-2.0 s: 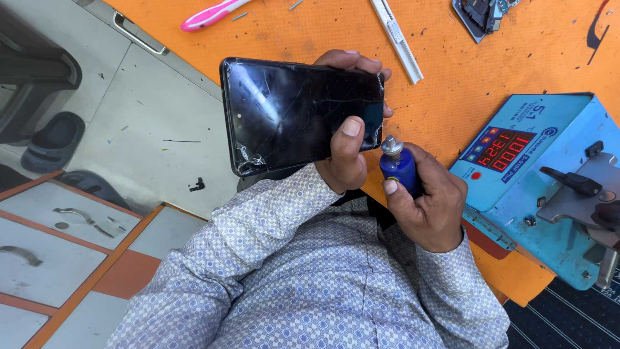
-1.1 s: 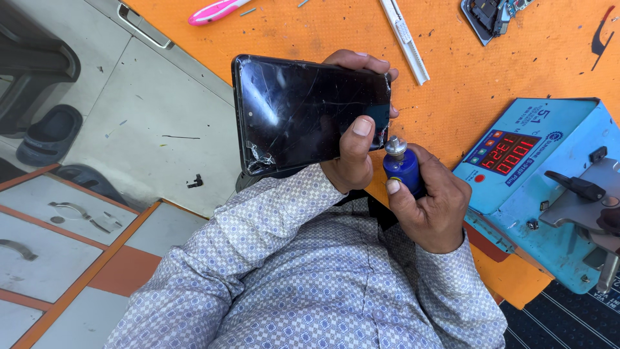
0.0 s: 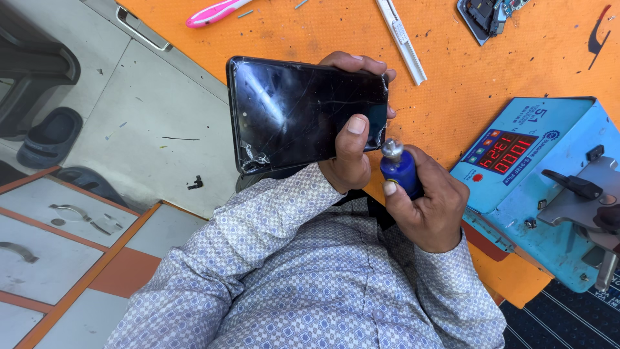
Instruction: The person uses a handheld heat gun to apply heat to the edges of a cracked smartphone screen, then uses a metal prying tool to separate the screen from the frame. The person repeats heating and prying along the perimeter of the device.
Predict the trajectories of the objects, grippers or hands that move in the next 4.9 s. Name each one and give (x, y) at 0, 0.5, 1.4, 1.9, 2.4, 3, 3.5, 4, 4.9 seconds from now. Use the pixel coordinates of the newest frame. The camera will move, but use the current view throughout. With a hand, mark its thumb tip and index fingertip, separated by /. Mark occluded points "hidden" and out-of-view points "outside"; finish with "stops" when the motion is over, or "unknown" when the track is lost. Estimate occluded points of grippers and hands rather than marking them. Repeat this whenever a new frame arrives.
cracked black smartphone: (308, 114) (303, 101) (318, 116) (325, 112) (313, 120) (315, 121) (329, 118) (335, 118) (320, 125)
blue rotary tool with metal tip: (400, 174) (377, 211) (400, 247) (398, 254) (402, 252) (390, 260) (392, 262) (391, 262) (396, 256)
left hand: (362, 119)/(359, 69) (343, 113)/(357, 70) (347, 124)/(376, 90) (360, 143)/(389, 68) (361, 147)/(378, 92) (367, 156)/(384, 88) (360, 147)/(381, 85) (359, 142)/(384, 78) (363, 147)/(373, 85)
right hand: (389, 178)/(403, 146) (365, 216)/(380, 178) (389, 253)/(400, 212) (386, 258)/(399, 217) (388, 258)/(400, 215) (377, 275)/(394, 224) (375, 271)/(395, 230) (374, 268)/(394, 228) (381, 261)/(399, 222)

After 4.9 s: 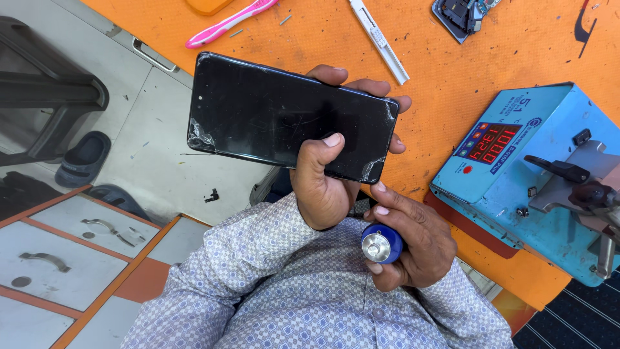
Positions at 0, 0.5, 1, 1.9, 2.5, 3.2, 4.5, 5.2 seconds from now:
cracked black smartphone: (294, 117) (290, 118) (292, 117) (291, 136) (282, 157) (286, 143) (296, 128) (301, 107)
blue rotary tool with metal tip: (382, 243) (381, 242) (381, 243) (375, 243) (375, 239) (375, 240) (375, 233) (396, 197)
left hand: (333, 134)/(342, 77) (334, 130)/(338, 80) (335, 126)/(340, 79) (341, 144)/(334, 85) (342, 155)/(323, 97) (342, 145)/(328, 87) (339, 118)/(334, 84) (345, 127)/(349, 69)
right hand: (368, 249)/(383, 210) (369, 247)/(385, 208) (368, 247)/(382, 208) (360, 268)/(382, 208) (361, 265)/(382, 208) (359, 271)/(383, 208) (361, 252)/(382, 200) (380, 206)/(401, 171)

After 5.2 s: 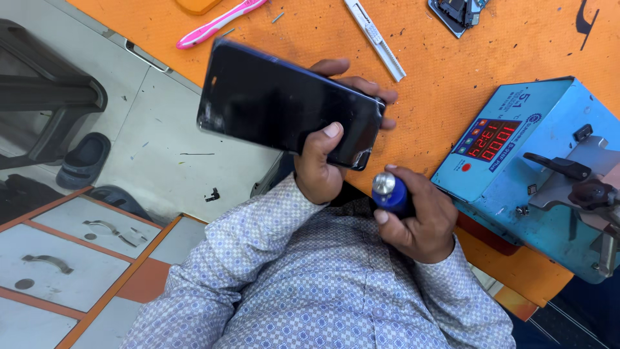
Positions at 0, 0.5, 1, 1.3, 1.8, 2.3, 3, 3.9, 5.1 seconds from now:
cracked black smartphone: (291, 106) (314, 80) (327, 86) (329, 88) (333, 88) stops
blue rotary tool with metal tip: (391, 195) (399, 181) (393, 179) (394, 180) (393, 179) stops
left hand: (336, 126)/(340, 65) (269, 80)/(373, 77) (276, 75)/(372, 85) (276, 72)/(378, 89) (282, 71)/(383, 93) (284, 72)/(384, 93) (285, 67)/(386, 91) (284, 64)/(383, 90) (281, 65)/(382, 87)
right hand: (376, 204)/(396, 168) (387, 185)/(402, 155) (380, 183)/(398, 153) (382, 184)/(398, 155) (381, 183)/(396, 155) (382, 181)/(397, 154) (380, 178)/(397, 151) stops

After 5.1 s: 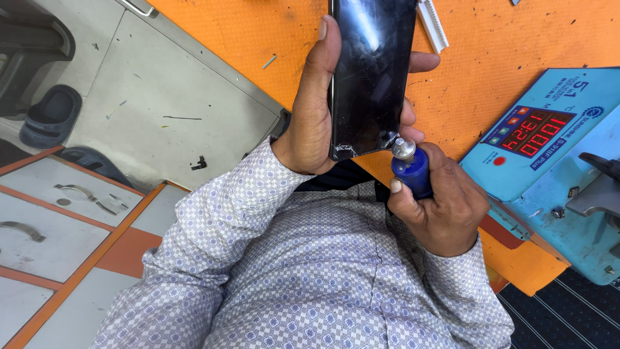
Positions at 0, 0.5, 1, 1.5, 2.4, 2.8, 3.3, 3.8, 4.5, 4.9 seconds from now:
cracked black smartphone: (371, 58) (368, 60) (368, 61) (369, 61) (369, 60) (368, 60) (364, 57) (361, 62) (360, 66) (364, 68)
blue rotary tool with metal tip: (412, 172) (416, 171) (414, 171) (412, 173) (411, 174) (410, 175) (420, 206) (422, 213) (427, 217) (430, 221)
left hand: (313, 20)/(423, 64) (312, 25)/(422, 72) (311, 22)/(420, 63) (310, 23)/(421, 66) (312, 25)/(422, 59) (311, 25)/(420, 59) (303, 29)/(407, 48) (293, 29)/(412, 51) (295, 30)/(421, 80) (298, 31)/(430, 83)
right hand: (397, 172)/(421, 143) (401, 170)/(425, 141) (398, 170)/(423, 141) (397, 171)/(422, 144) (395, 174)/(421, 146) (395, 175)/(420, 148) (388, 200)/(426, 171) (395, 227)/(421, 179) (429, 233)/(428, 179) (429, 240)/(428, 182)

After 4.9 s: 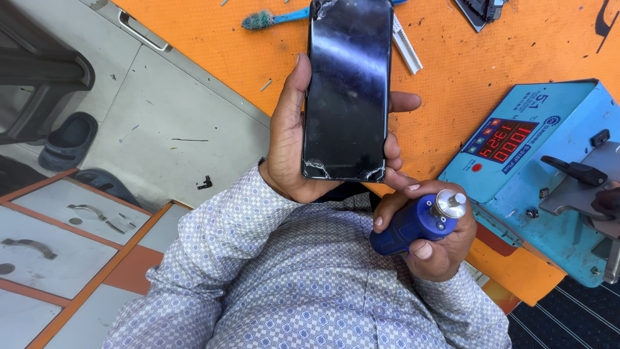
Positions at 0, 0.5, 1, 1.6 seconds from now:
cracked black smartphone: (348, 87) (350, 87) (359, 92) (359, 94)
blue rotary tool with metal tip: (417, 223) (415, 226) (415, 231) (408, 234)
left hand: (290, 58)/(405, 98) (287, 57)/(391, 79) (293, 58)/(397, 86) (296, 63)/(390, 77)
right hand: (415, 240)/(414, 188) (412, 243)/(412, 194) (415, 249)/(411, 199) (406, 256)/(400, 204)

